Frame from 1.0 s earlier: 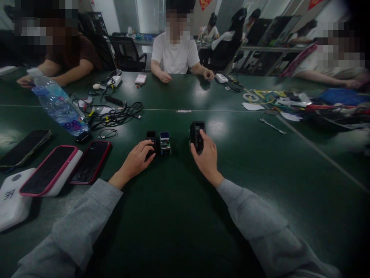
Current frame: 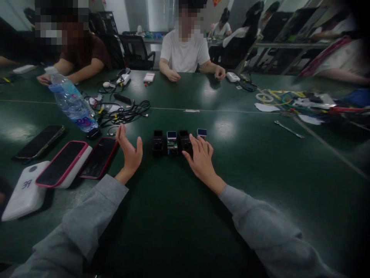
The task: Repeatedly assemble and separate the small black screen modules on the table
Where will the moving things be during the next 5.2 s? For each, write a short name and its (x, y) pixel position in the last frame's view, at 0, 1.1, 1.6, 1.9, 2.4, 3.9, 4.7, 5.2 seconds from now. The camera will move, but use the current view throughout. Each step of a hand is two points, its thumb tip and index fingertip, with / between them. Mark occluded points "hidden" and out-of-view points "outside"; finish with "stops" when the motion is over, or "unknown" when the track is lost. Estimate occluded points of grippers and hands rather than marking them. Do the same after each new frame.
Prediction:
bare circuit board with screen: (202, 140) (202, 140) (202, 140) (202, 140) (203, 142) (201, 141) (213, 151) (268, 174)
left hand: (140, 139)/(125, 126) (163, 155)/(166, 147) (163, 154)/(168, 147) (163, 155)/(168, 145) stops
right hand: (184, 152)/(190, 135) (183, 155)/(181, 140) (185, 154)/(182, 142) (195, 147)/(196, 134) (199, 154)/(198, 144) (198, 155)/(201, 141) (211, 155)/(218, 153) unknown

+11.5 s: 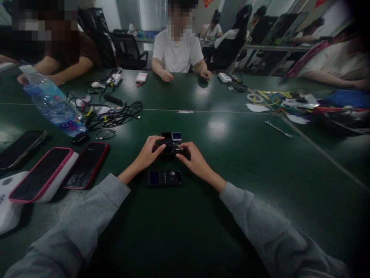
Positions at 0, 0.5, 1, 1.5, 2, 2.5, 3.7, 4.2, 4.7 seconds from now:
black module casing: (165, 144) (165, 144) (166, 145) (168, 144) (168, 144) (168, 144) (170, 146) (169, 147) (173, 149)
bare circuit board with screen: (177, 144) (178, 145) (179, 146) (180, 145) (179, 145) (180, 145) (195, 159) (262, 181) outside
black module with blue screen: (165, 178) (165, 178) (165, 178) (167, 178) (159, 168) (157, 152) (153, 143) stops
left hand: (163, 146)/(164, 139) (166, 152)/(165, 139) (165, 152)/(166, 140) (169, 188)/(183, 173) (148, 166)/(164, 169) (165, 165)/(161, 147) (168, 160)/(175, 149) (168, 161)/(175, 151) (173, 166)/(180, 155)
right hand: (178, 155)/(179, 148) (177, 157)/(181, 148) (177, 157)/(182, 149) (178, 157)/(182, 149) (178, 157)/(182, 149) (178, 158)/(182, 149) (196, 169)/(198, 156) unknown

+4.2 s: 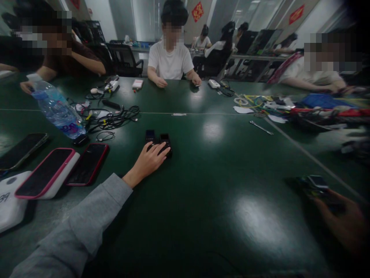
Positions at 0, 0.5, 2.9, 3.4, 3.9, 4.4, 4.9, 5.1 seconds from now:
bare circuit board with screen: (243, 169) (340, 194) hidden hidden hidden hidden hidden hidden
black module with blue screen: (150, 142) (150, 142) (150, 141) (152, 141) (160, 143) stops
black module with blue screen: hidden hidden (287, 171) (172, 143) stops
left hand: (165, 157)/(171, 148) (169, 162)/(175, 151) (153, 146)/(156, 143) (147, 141)/(146, 134) (157, 147)/(155, 135) (160, 149)/(156, 136) (162, 155)/(156, 136) (161, 155)/(156, 135)

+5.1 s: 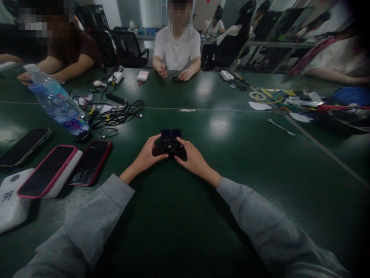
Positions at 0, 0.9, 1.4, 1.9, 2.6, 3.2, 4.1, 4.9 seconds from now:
left hand: (167, 157)/(161, 134) (169, 158)/(168, 149) (169, 157)/(169, 151) (168, 155)/(167, 150) (167, 155)/(168, 149) (166, 154)/(168, 150) (168, 153)/(169, 138) (169, 154)/(170, 139)
right hand: (176, 157)/(177, 138) (178, 154)/(176, 146) (178, 154)/(175, 150) (178, 155)/(176, 150) (179, 154)/(178, 149) (178, 154)/(178, 149) (176, 156)/(174, 138) (178, 155)/(173, 139)

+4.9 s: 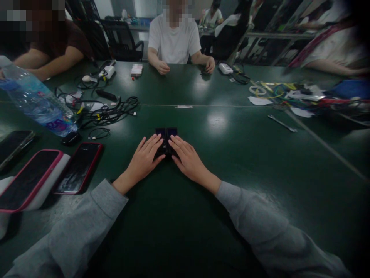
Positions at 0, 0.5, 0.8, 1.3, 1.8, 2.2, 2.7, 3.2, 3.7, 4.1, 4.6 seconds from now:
black module with blue screen: (161, 142) (161, 142) (160, 143) (157, 142) (153, 141) (151, 140) (155, 148) (155, 146) (149, 143) stops
black module with blue screen: (173, 142) (173, 142) (173, 143) (174, 143) (179, 139) (183, 136) (182, 138) (180, 138) (182, 140) stops
left hand: (164, 156)/(165, 140) (165, 159)/(165, 140) (164, 158)/(165, 140) (159, 157)/(159, 138) (155, 152)/(155, 137) (148, 152)/(152, 140) (146, 156)/(152, 146) (146, 155)/(152, 145) (140, 151)/(145, 142) stops
right hand: (174, 156)/(168, 140) (174, 158)/(169, 140) (174, 158)/(168, 141) (171, 156)/(172, 146) (181, 145)/(185, 134) (183, 143)/(190, 132) (183, 144)/(189, 133) (182, 144)/(187, 132) (189, 147)/(188, 133) (188, 150)/(185, 135) (185, 149)/(186, 135)

